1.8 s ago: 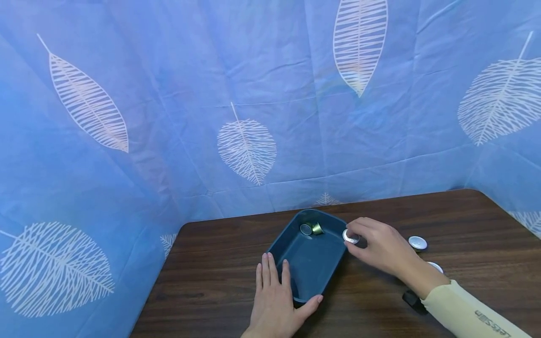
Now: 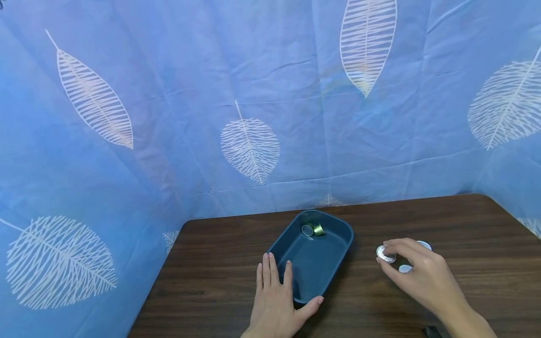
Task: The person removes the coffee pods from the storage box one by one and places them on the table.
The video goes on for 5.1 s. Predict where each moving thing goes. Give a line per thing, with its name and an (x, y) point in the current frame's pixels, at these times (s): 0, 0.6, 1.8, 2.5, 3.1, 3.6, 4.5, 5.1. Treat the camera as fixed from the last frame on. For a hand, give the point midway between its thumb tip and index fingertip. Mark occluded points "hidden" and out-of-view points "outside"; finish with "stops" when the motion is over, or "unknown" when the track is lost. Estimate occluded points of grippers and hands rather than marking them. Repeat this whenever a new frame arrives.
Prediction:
green coffee pod with silver lid: (385, 253) (388, 267) (399, 288) (409, 297) (417, 298) stops
right hand: (386, 259) (388, 272) (403, 294) (412, 303) (420, 303) (440, 286) (417, 272) (394, 269)

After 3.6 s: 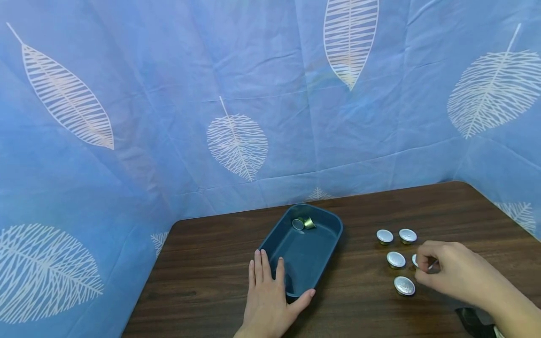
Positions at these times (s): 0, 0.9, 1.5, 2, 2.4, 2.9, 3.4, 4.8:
right hand: (425, 272) (404, 259) (383, 258) (351, 245) (333, 233) (324, 226) (318, 228) (320, 234)

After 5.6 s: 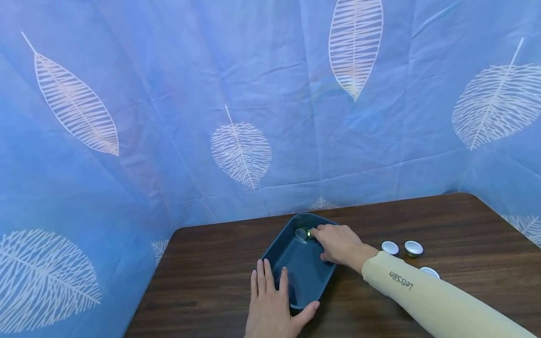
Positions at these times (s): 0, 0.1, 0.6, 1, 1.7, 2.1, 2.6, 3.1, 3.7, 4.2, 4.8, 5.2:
green coffee pod with silver lid: (311, 233) (311, 233) (309, 232) (309, 234) (310, 233) (311, 233) (310, 233) (311, 233) (313, 238) (316, 245) stops

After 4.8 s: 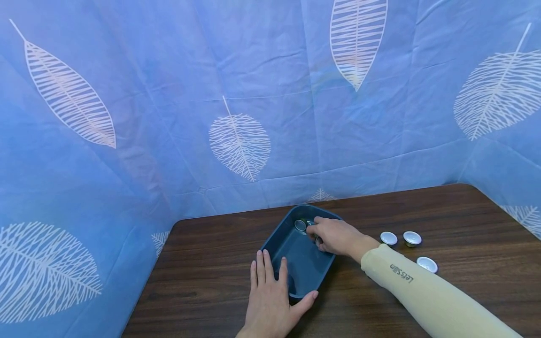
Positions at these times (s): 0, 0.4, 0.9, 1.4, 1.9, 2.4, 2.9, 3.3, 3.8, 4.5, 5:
green coffee pod with silver lid: (317, 238) (317, 237) (317, 237) (316, 236) (315, 236) (316, 236) (318, 220) (339, 213) (361, 220) (377, 221) (397, 228)
right hand: (321, 242) (320, 242) (320, 241) (321, 241) (320, 241) (323, 244) (325, 229) (346, 223) (368, 230) (384, 232) (404, 237)

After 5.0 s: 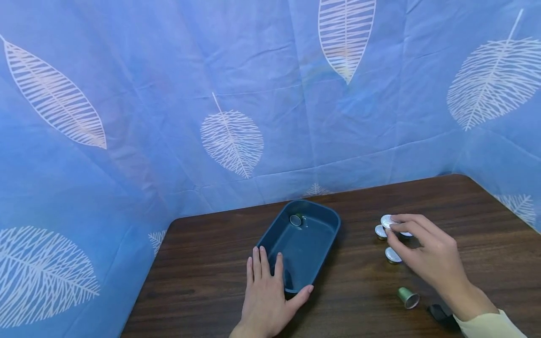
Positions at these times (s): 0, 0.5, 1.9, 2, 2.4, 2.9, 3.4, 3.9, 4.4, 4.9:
green coffee pod with silver lid: (408, 298) (408, 298) (408, 298) (408, 298) (408, 298) (405, 295) (398, 295) (395, 289) (393, 286) (395, 279)
green coffee pod with silver lid: (389, 222) (413, 232) (427, 274) (428, 273) (428, 277) hidden hidden hidden hidden hidden
right hand: (397, 230) (420, 241) (440, 283) (442, 280) (413, 288) (400, 301) (392, 294) (392, 282) (395, 281) (397, 288)

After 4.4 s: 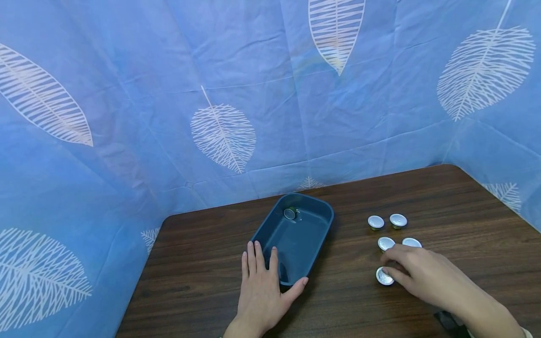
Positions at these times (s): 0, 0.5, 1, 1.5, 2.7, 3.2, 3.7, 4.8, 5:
green coffee pod with silver lid: (385, 276) (388, 270) (393, 268) stops
green coffee pod with silver lid: (291, 213) (291, 213) (291, 213) (291, 213) hidden (302, 218) (302, 218) (370, 240) (388, 260)
right hand: (388, 271) (390, 277) (397, 275) (370, 246) (297, 216) (303, 215) (307, 223) (372, 248) (389, 266)

